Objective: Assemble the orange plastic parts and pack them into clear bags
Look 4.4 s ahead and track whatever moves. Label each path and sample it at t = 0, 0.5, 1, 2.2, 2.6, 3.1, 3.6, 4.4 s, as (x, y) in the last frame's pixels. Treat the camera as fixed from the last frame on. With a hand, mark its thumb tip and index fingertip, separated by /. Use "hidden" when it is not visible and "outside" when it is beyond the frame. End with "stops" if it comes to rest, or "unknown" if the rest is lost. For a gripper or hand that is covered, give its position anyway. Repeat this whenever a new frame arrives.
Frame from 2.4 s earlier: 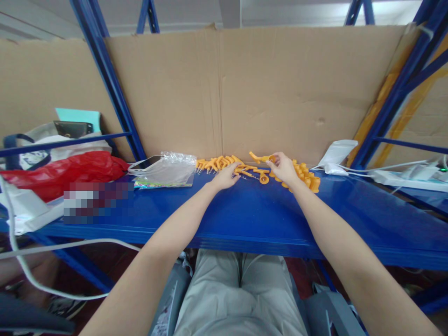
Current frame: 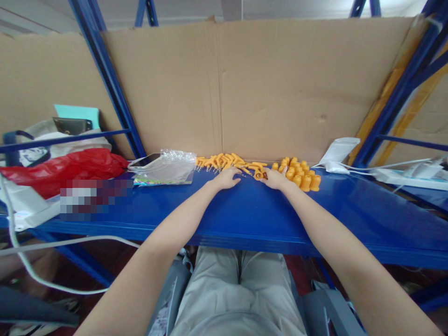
orange stem with metal screw: hidden hidden hidden hidden (246, 161) (238, 174) (230, 189) (231, 174)
orange bell-shaped cap: hidden hidden (276, 169) (275, 171) (274, 171) (275, 168) (270, 165) (266, 168)
left hand: (239, 179)/(242, 174) (238, 180)/(240, 177) (238, 181)/(240, 177) (247, 170)/(246, 168) (242, 162)/(244, 163) (232, 151)/(235, 144) (244, 177)/(239, 177) (232, 174)/(231, 176)
right hand: (259, 178)/(260, 170) (277, 170)/(270, 168) (277, 173)/(274, 169) (274, 177)/(274, 172) (274, 177)/(273, 172) (274, 171)/(274, 165) (267, 167)/(267, 158) (266, 170)/(263, 167)

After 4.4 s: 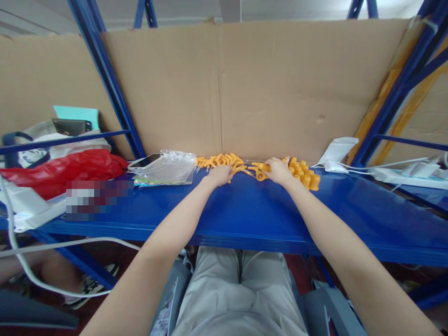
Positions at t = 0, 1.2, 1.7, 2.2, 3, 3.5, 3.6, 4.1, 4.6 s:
orange stem with metal screw: (231, 175) (238, 170) (242, 170) stops
orange bell-shaped cap: (266, 168) (263, 167) (257, 170) stops
left hand: (232, 174)/(231, 176) (233, 174)/(234, 171) (239, 173)/(241, 170) (236, 169)/(240, 168) (234, 174)/(237, 160) stops
right hand: (266, 170)/(263, 167) (264, 171)/(257, 166) (259, 172)/(251, 167) (260, 170)/(250, 167) (257, 171)/(254, 161) (258, 161)/(259, 165) (257, 165)/(258, 163) (257, 159)/(262, 173) (257, 162)/(259, 170)

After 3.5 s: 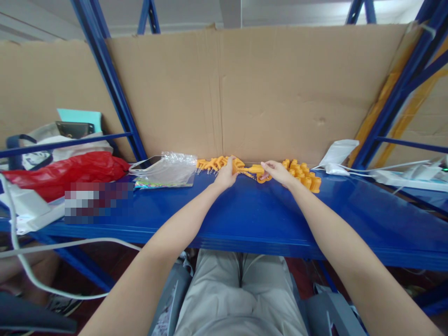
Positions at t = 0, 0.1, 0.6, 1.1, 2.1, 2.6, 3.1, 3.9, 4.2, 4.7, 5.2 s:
orange stem with metal screw: (242, 170) (241, 170) (242, 170) (242, 171) (243, 171) (243, 171) (244, 170) (244, 170) (243, 169) (243, 167) (246, 157)
orange bell-shaped cap: (258, 169) (257, 169) (258, 169) (259, 170) (258, 170) (259, 171) (261, 171) (261, 170) (261, 170) (260, 165) (264, 157)
right hand: (259, 163)/(260, 167) (257, 167)/(259, 165) (258, 161)/(263, 175) (258, 164)/(260, 172) (256, 169)/(258, 171) (256, 169)/(260, 175) (260, 161)/(264, 174) (254, 171)/(260, 175) (256, 168)/(260, 174) (257, 166)/(258, 166) (259, 162)/(260, 153)

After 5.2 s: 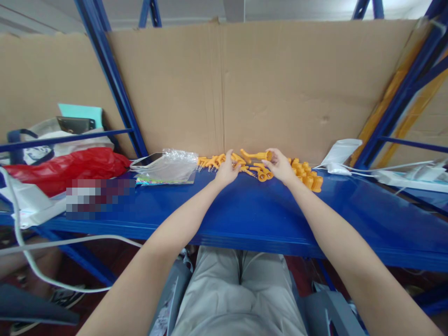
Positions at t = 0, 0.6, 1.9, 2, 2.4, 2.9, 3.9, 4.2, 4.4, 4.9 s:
orange stem with metal screw: (248, 155) (256, 165) (258, 165) (259, 165) (260, 165) (260, 165) (260, 165) hidden hidden hidden
orange bell-shaped cap: (265, 156) (270, 169) (268, 170) (268, 170) (270, 172) (270, 172) hidden hidden hidden hidden
orange bell-shaped cap: hidden hidden hidden hidden hidden (277, 169) (273, 177) (271, 177) (269, 171) (265, 170)
left hand: (239, 166)/(234, 150) (242, 174)/(245, 162) (228, 176)/(231, 171) (228, 174)/(231, 173) (234, 167)/(233, 166) (237, 178)/(239, 176) (236, 174)/(237, 173) stops
right hand: (261, 160)/(262, 152) (267, 173)/(258, 165) (264, 180)/(256, 170) (265, 180)/(257, 169) (276, 163)/(269, 156) (280, 169)/(276, 163) (273, 172)/(274, 168) (267, 178)/(271, 175) (268, 174)/(266, 169) (266, 172)/(258, 167)

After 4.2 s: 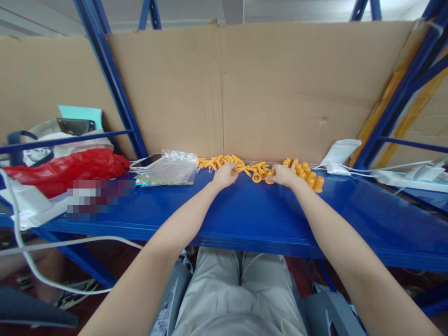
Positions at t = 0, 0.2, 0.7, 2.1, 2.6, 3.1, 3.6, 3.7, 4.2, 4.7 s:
orange bell-shaped cap: (270, 177) (268, 172) (265, 170) (264, 171) (257, 169) stops
right hand: (267, 178)/(270, 175) (267, 175)/(265, 169) (266, 173)/(258, 167) (264, 174)/(258, 167) (258, 174)/(252, 162) (257, 162)/(259, 167) (258, 172)/(259, 166) (258, 171)/(258, 167) (261, 164)/(259, 169) (259, 166)/(260, 172)

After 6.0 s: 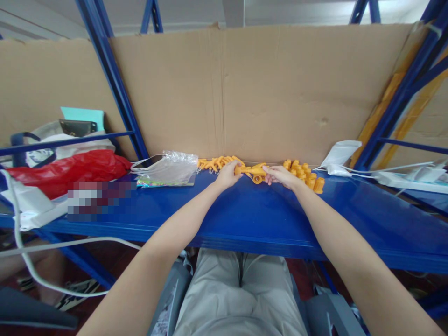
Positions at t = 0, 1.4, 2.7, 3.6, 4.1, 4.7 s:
orange cap-and-stem assembly: (257, 178) (257, 178) (258, 179) (252, 178) (247, 176) (247, 176)
orange stem with metal screw: (244, 170) (252, 160) (255, 168) stops
orange stem with metal screw: hidden hidden hidden (241, 163) (245, 154) (246, 160)
left hand: (240, 175)/(241, 168) (246, 158)/(254, 156) (242, 171)/(247, 171) (239, 167)/(243, 165) (242, 158)/(246, 155) (250, 168)/(249, 167)
right hand: (259, 167)/(263, 174) (272, 175)/(263, 174) (263, 175)/(256, 170) (261, 177)/(258, 177) (255, 177)/(252, 171) (258, 178)/(260, 170)

